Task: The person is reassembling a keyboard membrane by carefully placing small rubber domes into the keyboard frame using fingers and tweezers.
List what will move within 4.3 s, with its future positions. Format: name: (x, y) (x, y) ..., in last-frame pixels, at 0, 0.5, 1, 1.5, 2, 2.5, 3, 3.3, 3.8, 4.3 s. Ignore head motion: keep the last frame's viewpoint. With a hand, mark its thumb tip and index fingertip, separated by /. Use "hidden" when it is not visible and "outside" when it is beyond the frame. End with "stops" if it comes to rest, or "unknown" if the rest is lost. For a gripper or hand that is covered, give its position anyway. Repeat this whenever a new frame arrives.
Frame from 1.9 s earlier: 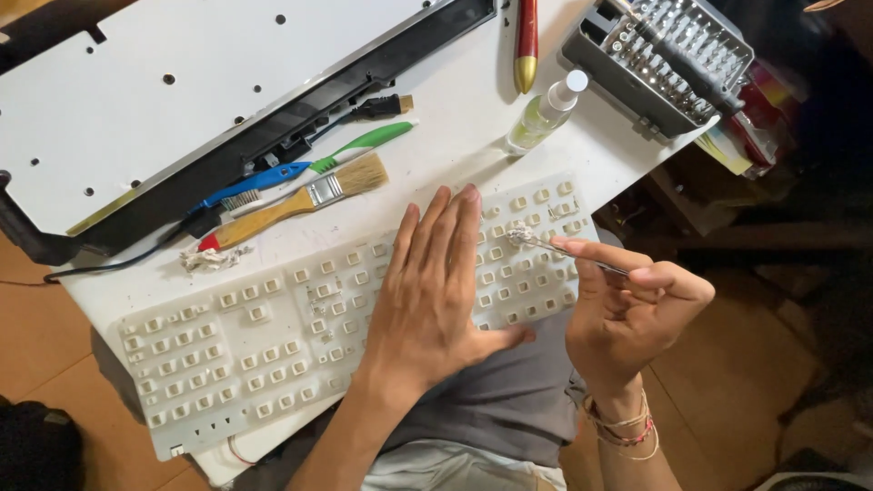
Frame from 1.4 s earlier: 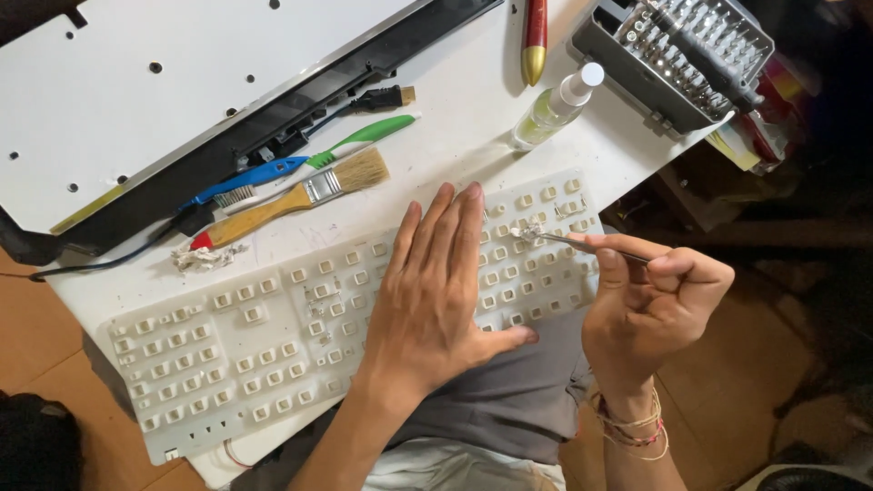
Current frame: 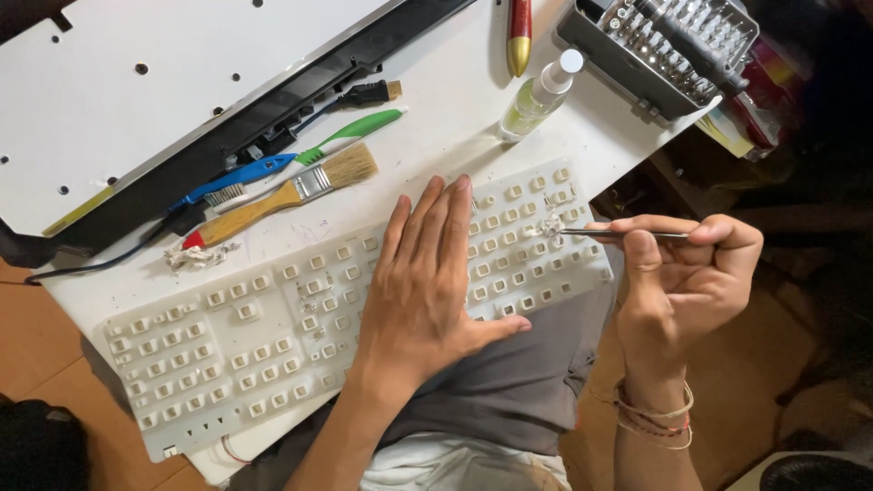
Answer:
metal tweezers: (623, 235) (607, 269) (605, 252) (646, 237) (544, 253) (557, 250) (482, 305) (474, 331) (475, 322) (473, 323)
small crumpled white tissue wad: (550, 228) (537, 260) (532, 258) (568, 240) (475, 260) (485, 251) (430, 274) (435, 276) stops
left hand: (529, 330)/(464, 184) (525, 325)/(465, 184) (530, 330)/(464, 185) (533, 332)/(461, 185) (486, 359)/(407, 218) (470, 347)/(396, 218) (480, 350)/(374, 214) (474, 346)/(379, 217) (428, 300)/(448, 275) (426, 280)/(436, 257)
right hand: (640, 224)/(689, 239) (614, 268)/(659, 290) (615, 238)/(663, 250) (658, 227)/(711, 235) (560, 245)/(601, 257) (573, 238)/(621, 254) (486, 318)/(516, 351) (483, 338)/(480, 370) (498, 331)/(482, 356) (502, 332)/(483, 363)

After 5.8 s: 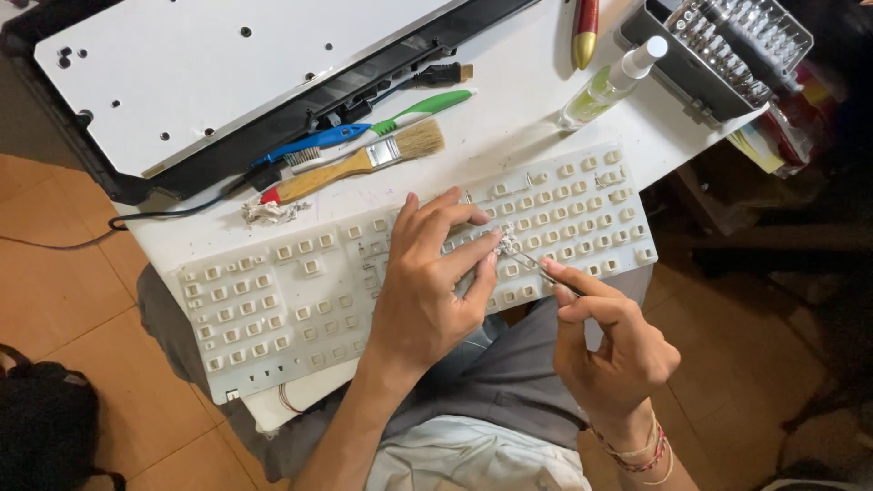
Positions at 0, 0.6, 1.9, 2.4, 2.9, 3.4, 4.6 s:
metal tweezers: (551, 278) (573, 256) (520, 273) (498, 282) (485, 270) (475, 266) (476, 243)
small crumpled white tissue wad: (507, 243) (533, 224) (476, 242) (446, 260) (432, 262) (421, 267) (437, 210)
left hand: (489, 255)/(501, 239) (476, 260)/(487, 200) (425, 282)/(409, 161) (402, 297)/(357, 167) (367, 271)/(339, 168) (367, 271)/(341, 168) (392, 275)/(343, 162)
right hand: (571, 283)/(570, 313) (596, 271)/(600, 312) (541, 284)/(539, 321) (515, 295)/(519, 331) (505, 270)/(517, 306) (497, 262)/(509, 295) (494, 251)/(485, 293)

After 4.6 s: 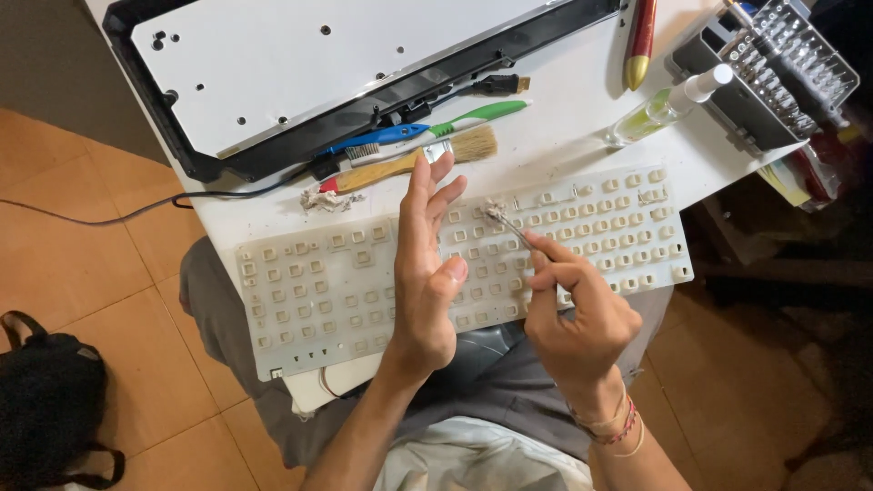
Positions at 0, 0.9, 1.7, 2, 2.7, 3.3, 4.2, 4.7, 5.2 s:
metal tweezers: (528, 245) (529, 263) (537, 239) (534, 267) (690, 227) (656, 201) (637, 197) (641, 206) (670, 211)
small crumpled white tissue wad: (492, 211) (498, 217) (497, 205) (497, 212) (660, 189) (617, 174) (581, 200) (576, 208) (572, 195)
left hand: (458, 267)/(417, 158) (478, 273)/(478, 172) (473, 273)/(468, 167) (473, 270)/(468, 167) (584, 270)/(580, 176) (625, 273)/(587, 158) (540, 235)/(511, 140) (573, 225)/(582, 193) (556, 205)/(568, 175)
right hand: (545, 254)/(534, 294) (530, 264)/(518, 303) (549, 247)/(537, 285) (539, 268)/(523, 308) (708, 248)/(698, 278) (680, 216)/(677, 247) (665, 193)/(698, 223) (663, 200)/(699, 232) (703, 213)/(728, 243)

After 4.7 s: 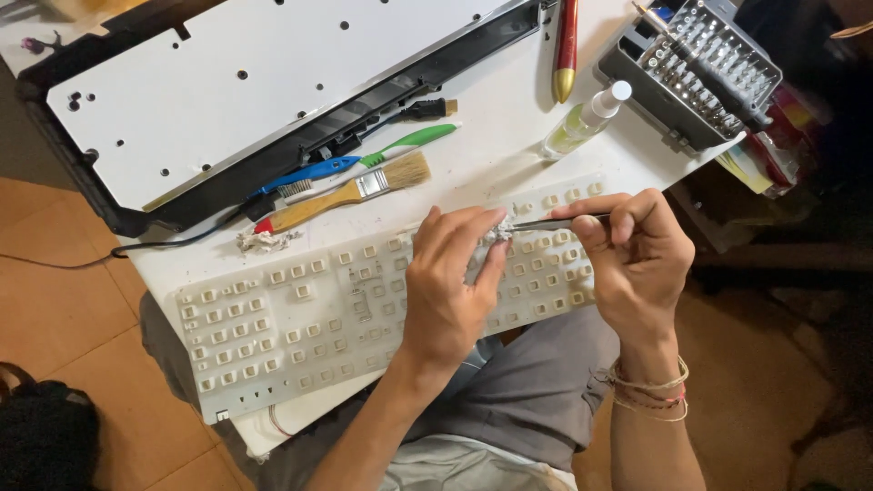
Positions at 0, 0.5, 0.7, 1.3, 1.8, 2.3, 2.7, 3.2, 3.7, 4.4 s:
metal tweezers: (561, 222) (593, 223) (593, 223) (591, 224) (582, 225) (565, 226) (668, 215) (712, 254) (655, 257) (674, 266)
small crumpled white tissue wad: (499, 229) (497, 215) (492, 216) (478, 219) (466, 221) hidden hidden hidden hidden hidden
left hand: (501, 245)/(502, 214) (483, 225)/(489, 196) (487, 231)/(496, 217) (485, 232)/(492, 232) (459, 224)/(467, 214) (478, 232)/(485, 226) (496, 232)/(513, 217) (613, 283)/(626, 284) (621, 285)/(626, 299) (602, 290)/(613, 276)
right hand: (581, 215)/(616, 245) (624, 223)/(650, 252) (626, 223)/(647, 251) (626, 221)/(647, 253) (612, 222)/(634, 254) (597, 224)/(618, 255) (704, 223)/(723, 251) (748, 261)/(767, 294) (690, 268)/(700, 292) (704, 277)/(721, 308)

